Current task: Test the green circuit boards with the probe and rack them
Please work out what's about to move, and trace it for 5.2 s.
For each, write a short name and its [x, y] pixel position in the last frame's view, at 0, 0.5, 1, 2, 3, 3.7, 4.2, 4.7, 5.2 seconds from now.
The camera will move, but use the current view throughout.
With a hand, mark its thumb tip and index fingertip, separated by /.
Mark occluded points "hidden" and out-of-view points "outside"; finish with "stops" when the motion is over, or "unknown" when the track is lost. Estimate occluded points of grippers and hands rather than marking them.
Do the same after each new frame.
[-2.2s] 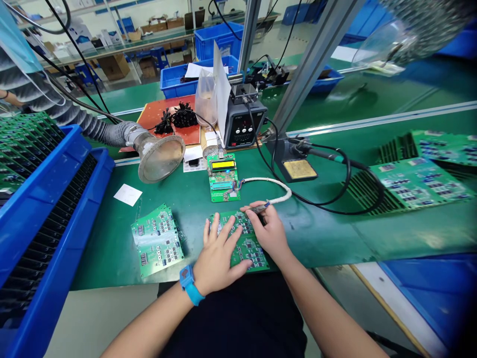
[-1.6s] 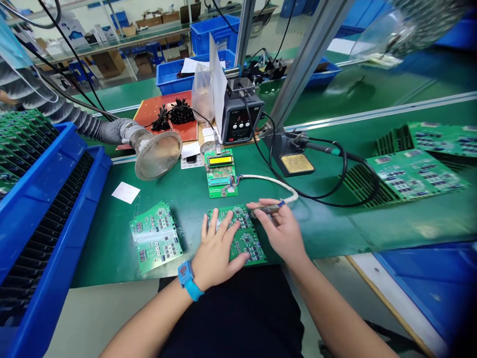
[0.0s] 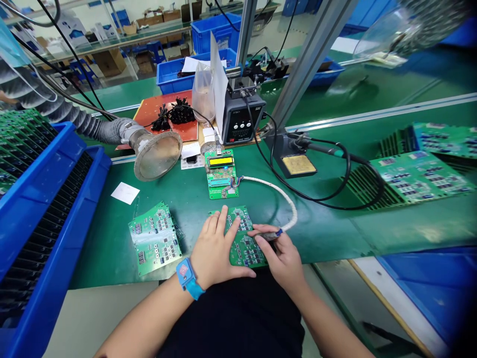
test probe with white cable: [268, 236] [268, 236] [268, 236] [275, 224] [251, 204] stops
green circuit board: [238, 238] [238, 238] [238, 238] [231, 236] [154, 238] stops
left hand: [257, 279]/[240, 219] [256, 282]/[240, 218] [256, 282]/[239, 218] [242, 281]/[229, 215] [246, 273]/[239, 232] [242, 268]/[244, 260] [250, 276]/[239, 227] [253, 275]/[237, 226] [250, 274]/[237, 228]
right hand: [258, 236]/[255, 232] [258, 237]/[256, 233] [259, 237]/[257, 233] [263, 221]/[263, 217] [240, 207]/[242, 206] stops

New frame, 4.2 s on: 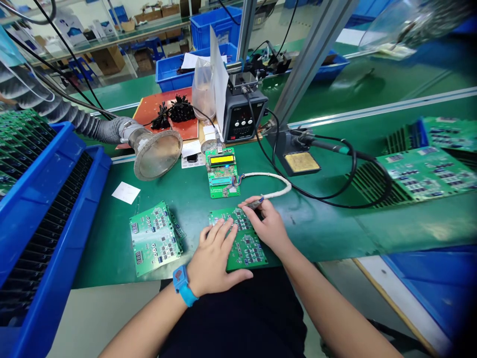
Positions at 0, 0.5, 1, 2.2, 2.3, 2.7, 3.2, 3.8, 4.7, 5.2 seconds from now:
test probe with white cable: [254, 204] [254, 205] [255, 205] [270, 235] [270, 234] [270, 236] [270, 235] [269, 235] [275, 226] [256, 204]
green circuit board: [238, 239] [238, 239] [238, 239] [238, 239] [238, 239] [238, 239] [238, 239] [238, 239] [233, 240] [157, 236]
left hand: [252, 276]/[241, 227] [256, 275]/[239, 226] [252, 273]/[239, 227] [250, 272]/[239, 226] [251, 271]/[239, 226] [251, 271]/[240, 226] [250, 274]/[238, 226] [254, 282]/[240, 220] [240, 284]/[238, 219] [168, 262]/[158, 214]
right hand: [244, 207]/[245, 204] [244, 206]/[245, 204] [244, 207]/[245, 204] [258, 235]/[258, 235] [259, 236]/[258, 234] [259, 236]/[257, 234] [259, 236]/[258, 234] [259, 236]/[258, 234] [262, 223]/[263, 219] [246, 206]/[247, 201]

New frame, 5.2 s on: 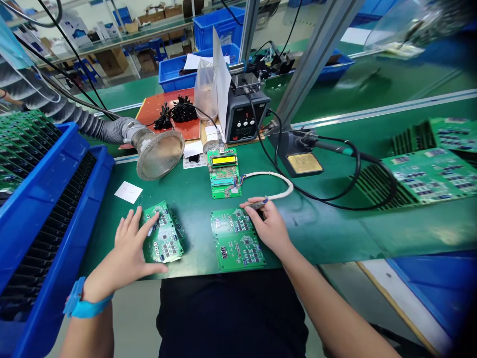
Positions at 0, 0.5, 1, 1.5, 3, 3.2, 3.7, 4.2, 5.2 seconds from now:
test probe with white cable: [257, 205] [253, 205] [255, 205] [254, 205] [255, 205] [268, 220] [266, 235] stops
left hand: [170, 261]/[159, 214] [241, 267]/[244, 251] [242, 269]/[244, 251] [242, 266]/[241, 252] [243, 271]/[239, 255] [244, 272]/[239, 255] unknown
right hand: [247, 207]/[249, 202] [244, 209]/[244, 204] [246, 206]/[246, 204] [245, 206]/[246, 205] [246, 206]/[247, 205] [256, 220]/[256, 216] [256, 236]/[254, 234] stops

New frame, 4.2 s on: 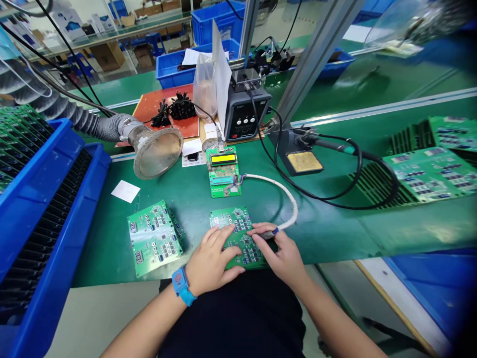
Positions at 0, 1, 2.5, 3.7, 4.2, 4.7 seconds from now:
test probe with white cable: [266, 235] [266, 235] [266, 235] [250, 209] stops
green circuit board: [236, 238] [236, 238] [236, 239] [157, 233] [154, 237] [154, 237]
left hand: [243, 270]/[240, 253] [256, 281]/[241, 221] [250, 280]/[241, 222] [164, 258]/[156, 212] [241, 271]/[247, 264] [244, 267]/[247, 262]
right hand: [256, 235]/[255, 234] [257, 235]/[255, 235] [256, 235]/[254, 235] [241, 210]/[243, 212] stops

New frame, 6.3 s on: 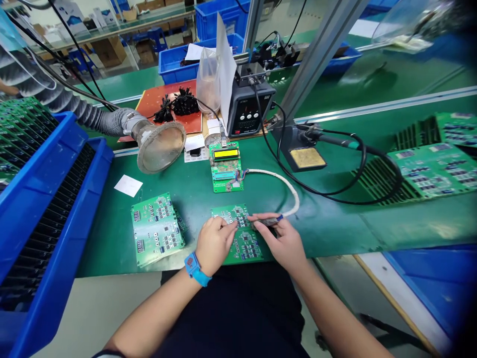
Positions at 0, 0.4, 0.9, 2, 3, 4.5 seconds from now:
test probe with white cable: [268, 222] [268, 233] [265, 233] [266, 233] [265, 233] hidden
green circuit board: [236, 234] [236, 234] [236, 234] [236, 234] [236, 234] [150, 235]
left hand: [234, 228]/[237, 222] [234, 229]/[237, 222] [234, 228]/[237, 222] [263, 271]/[238, 211] [262, 274]/[238, 211] [160, 253]/[143, 201]
right hand: [255, 221]/[254, 217] [256, 233]/[255, 230] [254, 233]/[253, 232] [255, 233]/[253, 232] [255, 232]/[253, 231] [192, 217]/[194, 212]

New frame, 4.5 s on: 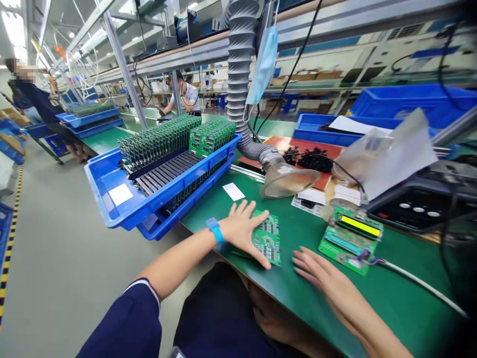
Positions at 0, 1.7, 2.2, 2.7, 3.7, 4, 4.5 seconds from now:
green circuit board: [259, 237] [189, 152] hidden hidden hidden hidden hidden
stack of green circuit boards: [258, 242] [189, 153] [176, 159] [176, 160] stops
left hand: [271, 255]/[265, 210] [183, 156]/[185, 160] [164, 143]/[157, 148] [160, 144]/[155, 152] [179, 138]/[176, 145] [176, 138]/[175, 144] [170, 133]/[164, 142]
right hand: [302, 253]/[297, 252] [177, 152]/[186, 136] [180, 142]/[181, 145] [177, 142]/[176, 151] [201, 138]/[200, 139] [202, 145]/[203, 148] [181, 147]/[181, 145]

